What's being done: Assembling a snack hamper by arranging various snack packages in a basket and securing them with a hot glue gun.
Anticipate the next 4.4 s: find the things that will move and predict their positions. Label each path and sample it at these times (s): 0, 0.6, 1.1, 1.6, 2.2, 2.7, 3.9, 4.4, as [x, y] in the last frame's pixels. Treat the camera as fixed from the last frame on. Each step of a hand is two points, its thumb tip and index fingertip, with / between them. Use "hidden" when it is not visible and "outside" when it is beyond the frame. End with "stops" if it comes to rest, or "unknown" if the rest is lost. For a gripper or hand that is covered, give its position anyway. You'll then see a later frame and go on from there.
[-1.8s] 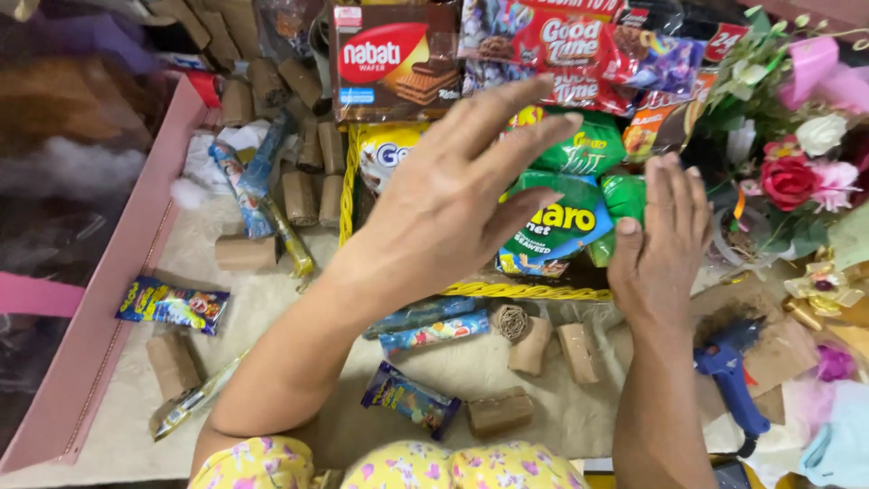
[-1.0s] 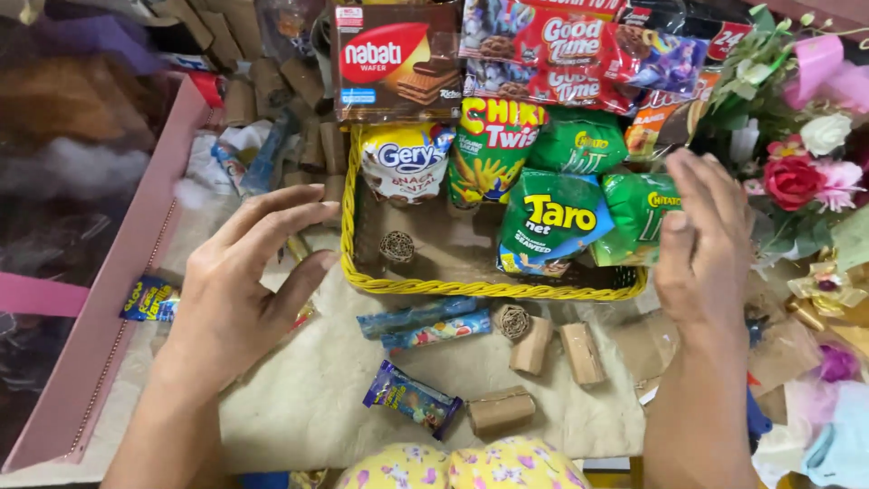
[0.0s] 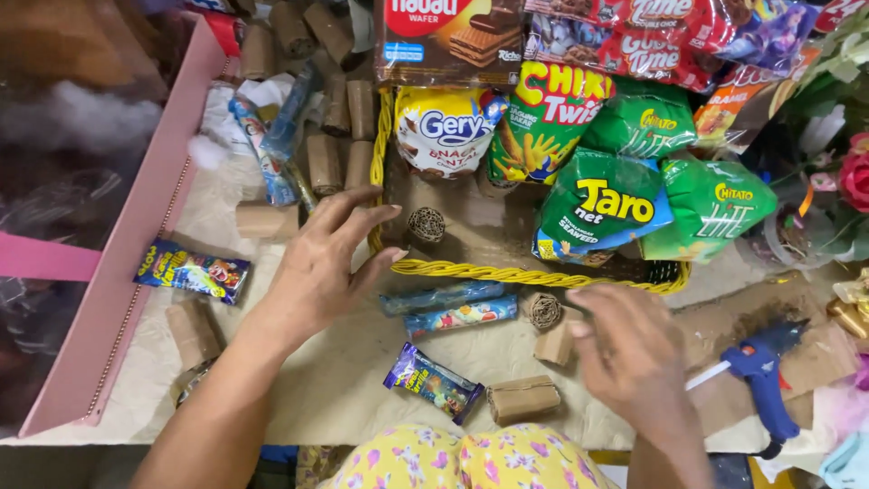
rolled cardboard tube: [425, 227] [432, 227] [475, 228] [493, 230] [490, 233] stops
small purple snack packet: [433, 383] [433, 383] [433, 383] [433, 383] [433, 383] [463, 393] [435, 357] [289, 322]
pair of blue snack sticks: [452, 307] [452, 307] [452, 307] [452, 307] [452, 307] [439, 314] [365, 348] [284, 296]
Chocolatos wafer stick: [194, 380] [194, 380] [194, 380] [194, 380] [194, 380] [194, 380] [194, 380] [314, 299]
left hand: [397, 251]/[392, 209] [437, 246]/[435, 206] [476, 242]/[479, 207] [483, 248]/[504, 214] [498, 280]/[494, 240] [465, 405]/[485, 333] [397, 365]/[443, 325] [260, 345]/[285, 265]
right hand: [579, 322]/[572, 296] [536, 331]/[541, 296] [533, 329]/[536, 295] [529, 329]/[536, 294] [530, 335]/[533, 300] [526, 333]/[532, 300] [525, 337]/[526, 304] [521, 339]/[525, 305]

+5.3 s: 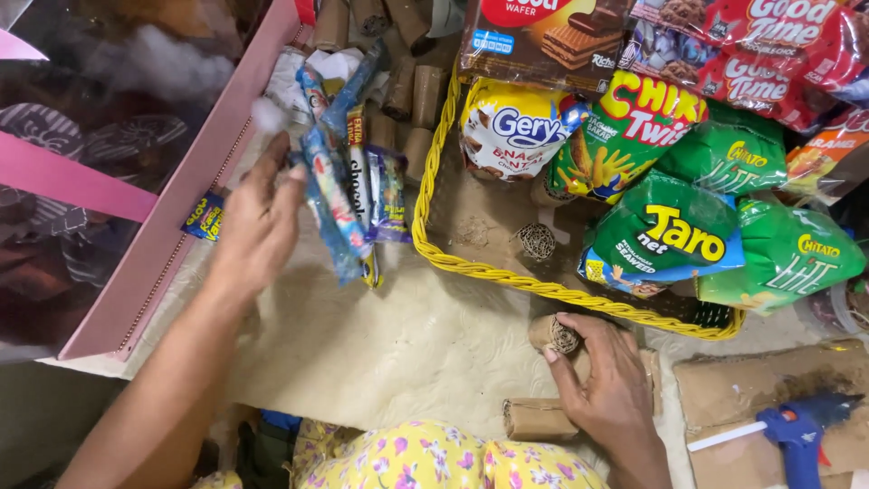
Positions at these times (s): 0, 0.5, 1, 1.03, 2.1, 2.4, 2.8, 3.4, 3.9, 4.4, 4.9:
rolled cardboard tube: [299, 189] [288, 188] [404, 119] stops
pair of blue snack sticks: [334, 204] [317, 263] stops
plain blue snack stick: [350, 90] [350, 90] [350, 90] [350, 90] [305, 55] [288, 60] [332, 61] [260, 83] [315, 97] [167, 114] [319, 188]
blue cartoon-printed snack stick: [315, 98] [315, 98] hidden hidden [322, 111] [313, 124] [344, 144] [339, 123] [389, 179] [442, 172] [356, 193]
gold snack stick: hidden hidden hidden hidden [340, 111] [340, 109] [381, 142] [440, 179] [442, 171] [494, 187] [390, 188]
left hand: [302, 172]/[285, 134] [289, 213]/[289, 167] [372, 88]/[316, 51] [370, 81]/[315, 55] [302, 70]/[284, 75] [288, 76]/[275, 76] [314, 155]/[310, 121] [339, 155]/[328, 142] [367, 161]/[364, 152] [252, 156]/[245, 132] [323, 246]/[293, 193]
right hand: [553, 354]/[562, 319] [553, 354]/[560, 319] [552, 356]/[561, 321] [552, 356]/[561, 322] [559, 349]/[566, 314] [560, 351]/[571, 316] [540, 363]/[538, 331] [424, 175]/[419, 157] [402, 156]/[398, 144] [480, 165]/[473, 142] [355, 160]/[390, 106]

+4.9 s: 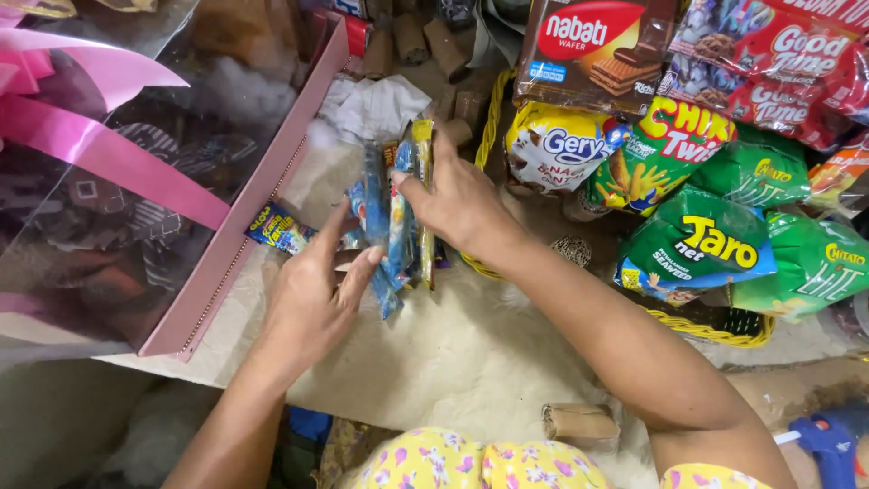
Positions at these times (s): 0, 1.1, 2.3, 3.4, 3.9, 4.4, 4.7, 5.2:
rolled cardboard tube: [455, 133] [455, 133] [455, 133] [455, 133] [455, 133] [455, 133] [452, 126] [438, 89]
blue Glow vanilla snack packet: [282, 231] [324, 188] [395, 215] stops
plain blue snack stick: [373, 197] [389, 183] stops
blue cartoon-printed snack stick: [401, 204] [409, 263] stops
gold snack stick: [425, 201] [406, 154] stops
crumpled white tissue: [371, 107] [371, 107] [404, 105] [433, 97] [453, 98] stops
left hand: [379, 249]/[348, 201] [311, 225]/[313, 183] [338, 116]/[355, 115] [374, 117]/[375, 91] [412, 62]/[389, 57] [431, 84]/[413, 45] [451, 146]/[454, 108] [439, 111]/[437, 56]
right hand: [406, 172]/[436, 125] [541, 319]/[527, 267] [615, 382]/[600, 335] [603, 355]/[586, 316] [602, 352]/[585, 312] [607, 354]/[592, 315] [602, 354]/[587, 316] [618, 364]/[604, 322]

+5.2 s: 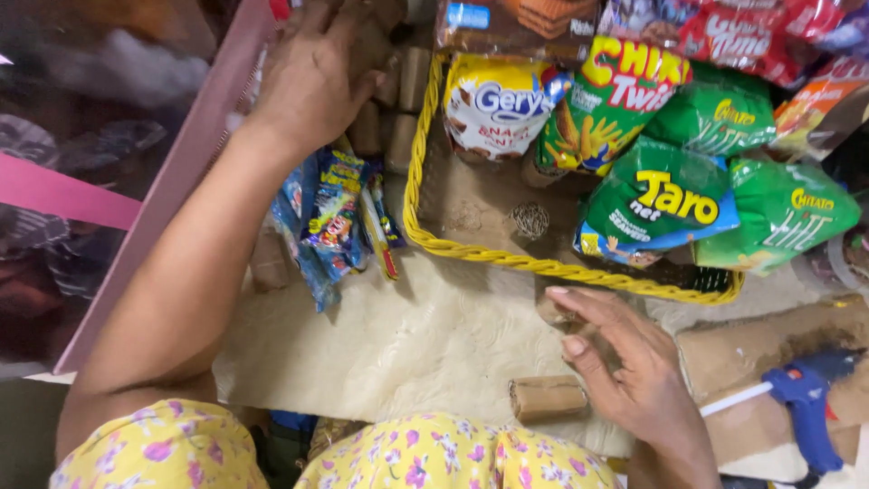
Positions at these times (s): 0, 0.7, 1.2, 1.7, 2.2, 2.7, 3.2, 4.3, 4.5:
rolled cardboard tube: [528, 221] [528, 221] [528, 221] [528, 221] [528, 221] [528, 221] [528, 221] [530, 208] [560, 223]
rolled cardboard tube: [547, 398] [538, 390] [535, 365] [471, 196] [468, 192] [468, 190] hidden [473, 175] [473, 175]
rolled cardboard tube: [367, 54] [350, 72] stops
left hand: [373, 79]/[360, 16] [431, 235]/[438, 196] [510, 402]/[531, 334] [474, 217]/[490, 173] [471, 210]/[480, 170] [473, 210]/[470, 169] [507, 220]/[514, 181] [496, 213]/[538, 200] [537, 238]/[562, 216]
right hand: [572, 342]/[559, 298] [552, 405]/[538, 364] [532, 391]/[544, 344] [531, 365]/[523, 325] [534, 352]/[520, 319] [534, 347]/[518, 317] [556, 349]/[540, 327] [715, 358]/[712, 337] [675, 349]/[674, 322]

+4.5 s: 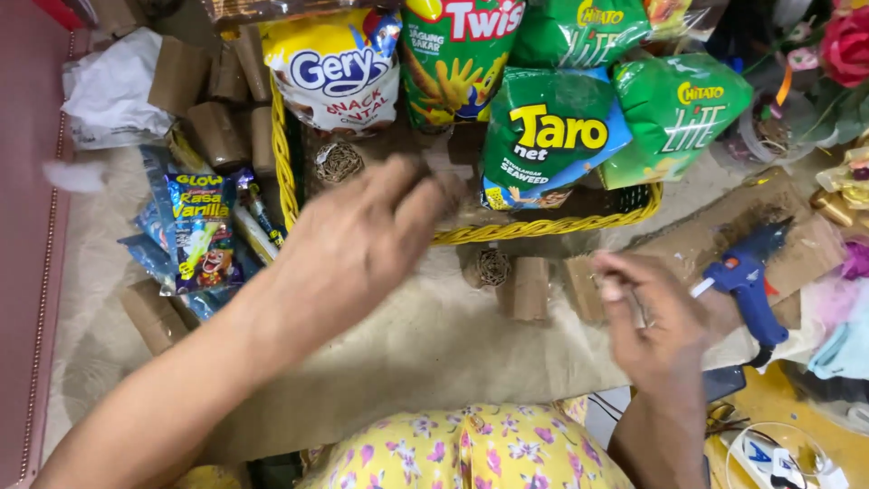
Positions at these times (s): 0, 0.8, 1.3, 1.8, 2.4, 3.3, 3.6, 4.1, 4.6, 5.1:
rolled cardboard tube: [443, 197] [432, 268] [427, 302] stops
rolled cardboard tube: [530, 288] [526, 298] [491, 316] [411, 181] [419, 177] [428, 174] stops
scrap of clear tape: hidden hidden hidden [547, 311] [554, 301] [557, 302] [541, 308] [547, 309] [596, 355] hidden
left hand: [429, 217]/[447, 186] [500, 337]/[497, 255] [487, 299]/[503, 250] [433, 194]/[419, 153] [396, 207]/[429, 181] [482, 261]/[477, 220] [534, 322]/[553, 280] [537, 321]/[542, 318] [560, 430]/[594, 376] [587, 415]/[594, 353]
right hand: [605, 285]/[600, 258] [532, 334]/[554, 248] [540, 323]/[537, 242] [568, 314]/[561, 256] [555, 315]/[562, 265] [580, 300]/[587, 284] [550, 319]/[542, 295] [553, 319]/[529, 269] [588, 370]/[590, 356] [854, 314]/[863, 309]

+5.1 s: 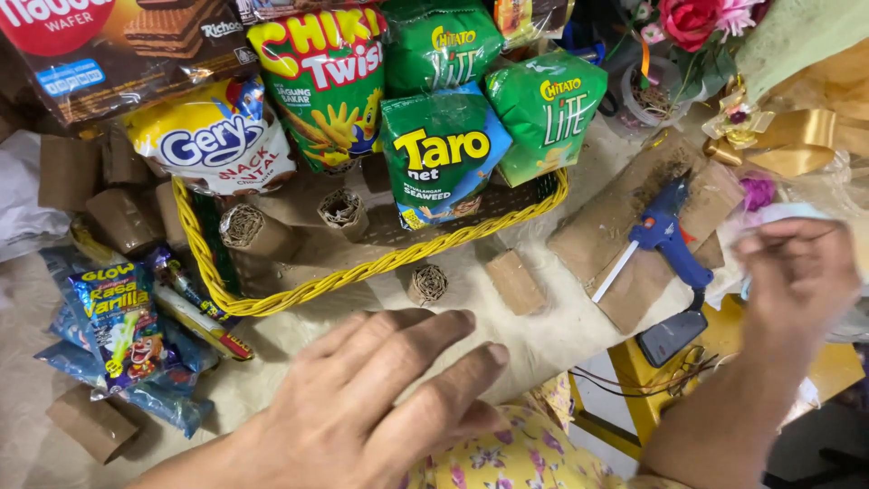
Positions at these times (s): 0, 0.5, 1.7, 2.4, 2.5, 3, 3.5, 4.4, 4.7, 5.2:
rolled cardboard tube: [344, 213] [344, 213] [344, 213] [344, 213] [342, 212] [352, 218] [321, 231] hidden hidden hidden
blue hot glue gun: [659, 231] [659, 231] [659, 231] [653, 233] [654, 233] [682, 228] [582, 265] [394, 232] [397, 241] [392, 240]
left hand: [500, 413]/[491, 354] [272, 293]/[245, 228] [298, 236]/[274, 193] [317, 223]/[319, 183] [329, 221]/[327, 184] [323, 217]/[342, 211] [281, 229]/[295, 220] [242, 246]/[272, 230] stops
right hand: [752, 247]/[757, 241] [740, 242]/[726, 231] [751, 241]/[732, 223] [679, 276]/[689, 236] [674, 274]/[687, 230] [691, 268]/[704, 227] [599, 301]/[598, 246] [410, 258]/[412, 216] [415, 269]/[430, 249] [415, 262]/[440, 243]

